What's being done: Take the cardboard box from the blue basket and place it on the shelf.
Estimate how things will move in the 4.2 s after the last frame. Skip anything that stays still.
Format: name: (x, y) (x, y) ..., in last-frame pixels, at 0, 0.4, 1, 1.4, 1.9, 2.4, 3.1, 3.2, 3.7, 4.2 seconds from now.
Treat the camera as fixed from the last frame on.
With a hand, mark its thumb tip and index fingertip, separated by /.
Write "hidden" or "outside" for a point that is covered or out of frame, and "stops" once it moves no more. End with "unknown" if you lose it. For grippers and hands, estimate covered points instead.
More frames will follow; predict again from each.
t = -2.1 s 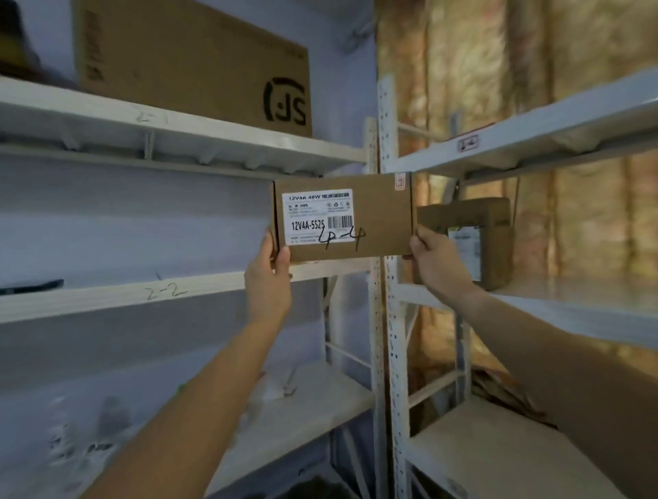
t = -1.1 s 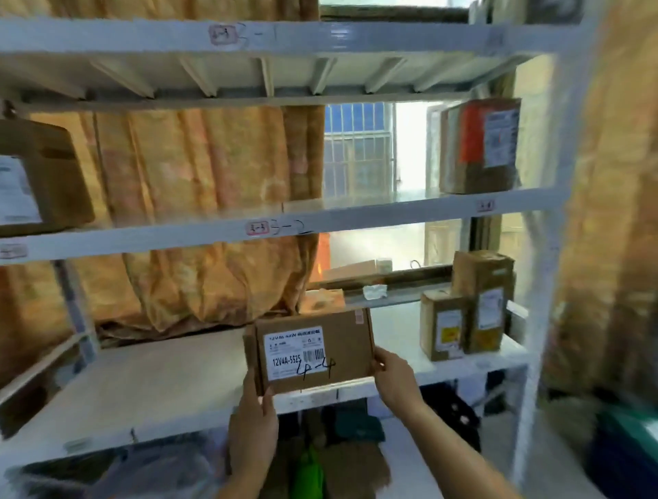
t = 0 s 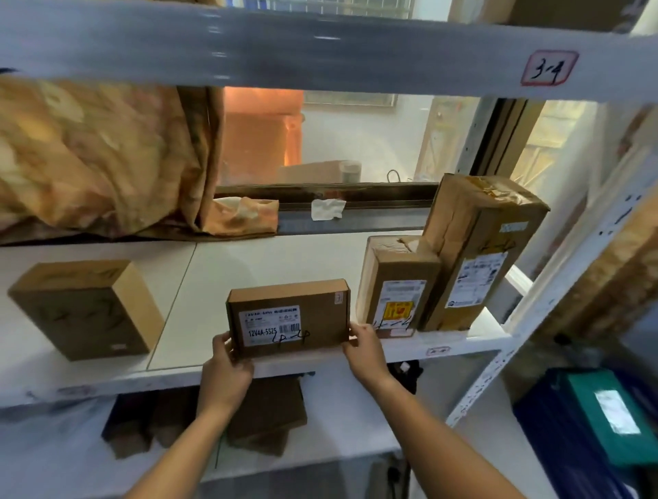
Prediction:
flat cardboard box marked 4-4: (289, 318) (302, 312) (312, 323) (312, 323) hidden hidden hidden hidden hidden hidden
left hand: (253, 356)/(234, 334) (269, 360)/(253, 317) (270, 370)/(238, 329) (191, 387)/(182, 336) unknown
right hand: (345, 340)/(339, 324) (343, 352)/(346, 325) (337, 367)/(340, 348) (245, 366)/(233, 327) unknown

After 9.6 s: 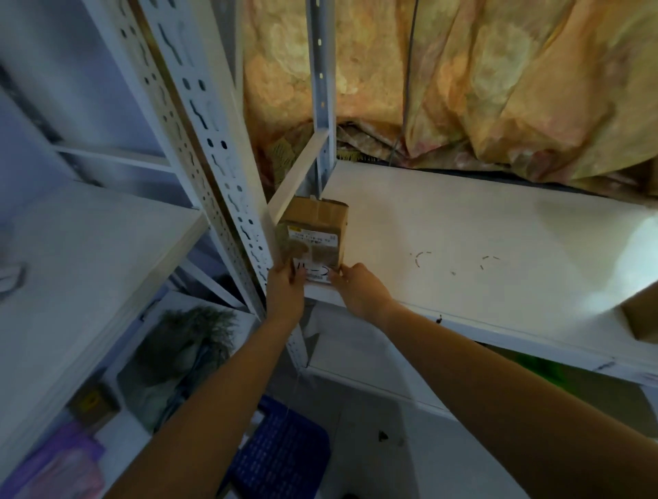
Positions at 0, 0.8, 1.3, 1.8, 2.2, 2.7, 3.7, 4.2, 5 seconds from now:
left hand: (301, 265)/(305, 272) (268, 338)/(248, 325) outside/(55, 479) unknown
right hand: (330, 268)/(337, 283) (385, 302)/(372, 299) (327, 384)/(274, 320) unknown

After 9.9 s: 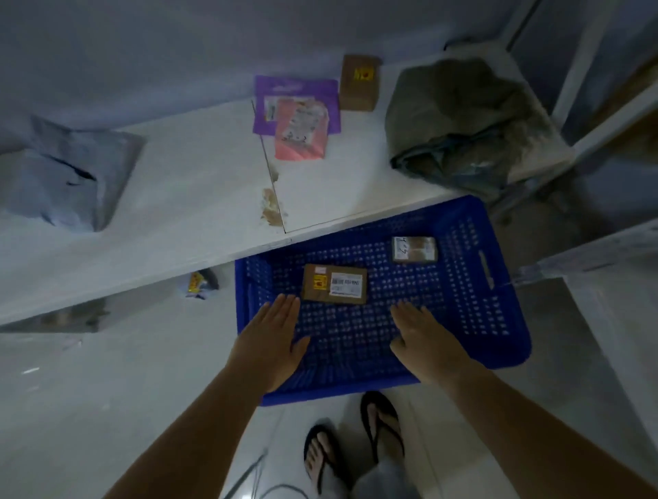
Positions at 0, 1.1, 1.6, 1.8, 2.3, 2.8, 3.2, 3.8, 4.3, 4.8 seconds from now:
flat cardboard box with yellow sticker marked 2-3: (335, 284) (339, 292) (384, 312) (430, 282) hidden hidden hidden hidden hidden hidden
left hand: (309, 329)/(296, 288) (317, 296)/(307, 297) (371, 292)/(363, 281) (427, 259)/(420, 242) unknown
right hand: (393, 328)/(394, 299) (365, 286)/(370, 287) (400, 257)/(393, 250) (450, 194)/(442, 188) unknown

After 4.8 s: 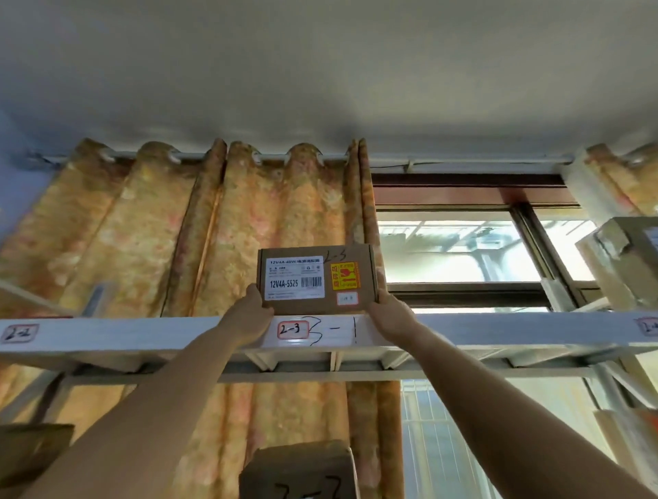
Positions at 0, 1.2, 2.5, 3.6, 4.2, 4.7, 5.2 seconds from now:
flat cardboard box with yellow sticker marked 2-3: (317, 279) (258, 305) hidden hidden hidden hidden hidden
left hand: (269, 307)/(260, 290) outside unknown
right hand: (361, 295)/(361, 287) outside unknown

